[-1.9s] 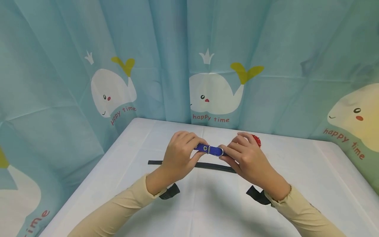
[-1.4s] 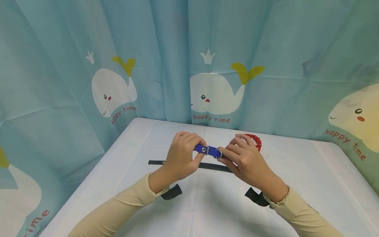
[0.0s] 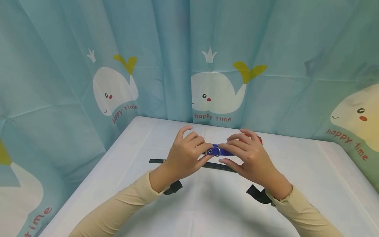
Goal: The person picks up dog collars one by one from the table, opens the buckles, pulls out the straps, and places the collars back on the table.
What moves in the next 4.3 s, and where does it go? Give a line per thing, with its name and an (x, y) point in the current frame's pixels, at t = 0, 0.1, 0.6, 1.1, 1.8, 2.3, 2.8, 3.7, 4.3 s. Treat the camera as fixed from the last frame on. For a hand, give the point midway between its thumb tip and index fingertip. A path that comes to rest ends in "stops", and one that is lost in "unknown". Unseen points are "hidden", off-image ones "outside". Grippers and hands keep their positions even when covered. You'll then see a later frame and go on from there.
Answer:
blue dog collar: (215, 151) (216, 151) (217, 152) (216, 153) (216, 153) (217, 155) (217, 155) (212, 167) (216, 167)
left hand: (211, 151) (212, 152) (211, 152) (211, 152) (209, 151) (211, 152) (211, 152) (212, 159) (214, 159)
right hand: (222, 153) (222, 154) (224, 154) (223, 154) (224, 155) (223, 155) (223, 157) (214, 161) (220, 159)

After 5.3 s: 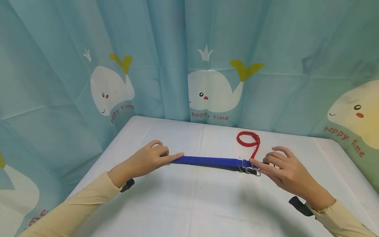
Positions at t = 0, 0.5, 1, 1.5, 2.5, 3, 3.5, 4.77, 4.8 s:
blue dog collar: (208, 161) (205, 171) (202, 175) (200, 173) (205, 177) (199, 174) stops
left hand: (174, 158) (160, 163) (153, 167) (160, 174) (195, 178) (221, 160) (238, 146) (241, 150) (240, 149)
right hand: (257, 166) (252, 175) (251, 182) (248, 185) (229, 184) (246, 164) (269, 142) (259, 146) (259, 147)

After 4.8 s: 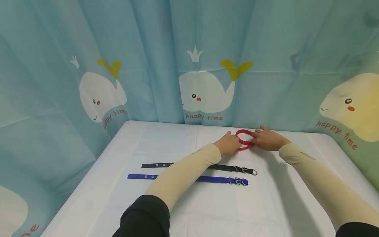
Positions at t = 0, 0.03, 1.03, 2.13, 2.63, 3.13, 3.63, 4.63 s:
red dog collar: (245, 139) (244, 139) (240, 137) (225, 140) (219, 149) (215, 150) stops
left hand: (236, 150) (235, 149) (232, 140) (220, 141) (221, 150) (215, 150) stops
right hand: (254, 145) (254, 146) (247, 144) (234, 145) (225, 149) (222, 149) (220, 149) (220, 151)

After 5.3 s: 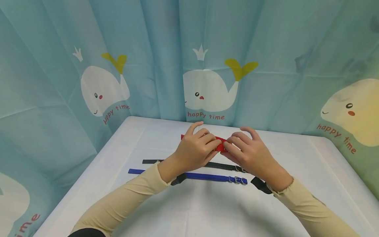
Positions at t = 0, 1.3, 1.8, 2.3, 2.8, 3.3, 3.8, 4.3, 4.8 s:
red dog collar: (220, 145) (222, 147) (220, 150) (218, 152) (218, 152) (219, 152) (222, 156) (223, 159) (220, 160)
left hand: (218, 146) (219, 148) (218, 148) (218, 151) (217, 150) (218, 150) (217, 148) (217, 154) (217, 160)

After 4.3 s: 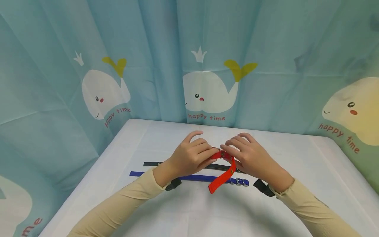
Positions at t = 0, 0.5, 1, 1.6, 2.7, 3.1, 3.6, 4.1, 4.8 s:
red dog collar: (223, 161) (220, 162) (215, 161) (217, 154) (214, 152) (212, 150) (210, 149) (214, 148) (216, 153)
left hand: (216, 155) (217, 161) (209, 162) (216, 156) (209, 154) (206, 148) (202, 146) (210, 150) (213, 152)
right hand: (225, 156) (222, 157) (223, 162) (221, 155) (220, 154) (221, 152) (219, 152) (220, 150) (218, 154)

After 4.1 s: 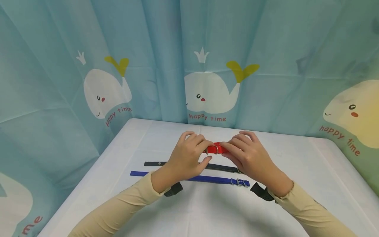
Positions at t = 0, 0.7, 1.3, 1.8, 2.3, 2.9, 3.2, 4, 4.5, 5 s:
red dog collar: (216, 148) (218, 154) (218, 154) (219, 155) (218, 153) (216, 155) stops
left hand: (212, 150) (215, 153) (214, 154) (215, 154) (212, 152) (214, 156) (214, 155) (215, 157) stops
right hand: (221, 150) (220, 154) (224, 157) (221, 158) (223, 155) (224, 157) (222, 158) (222, 161) (223, 162) (225, 160)

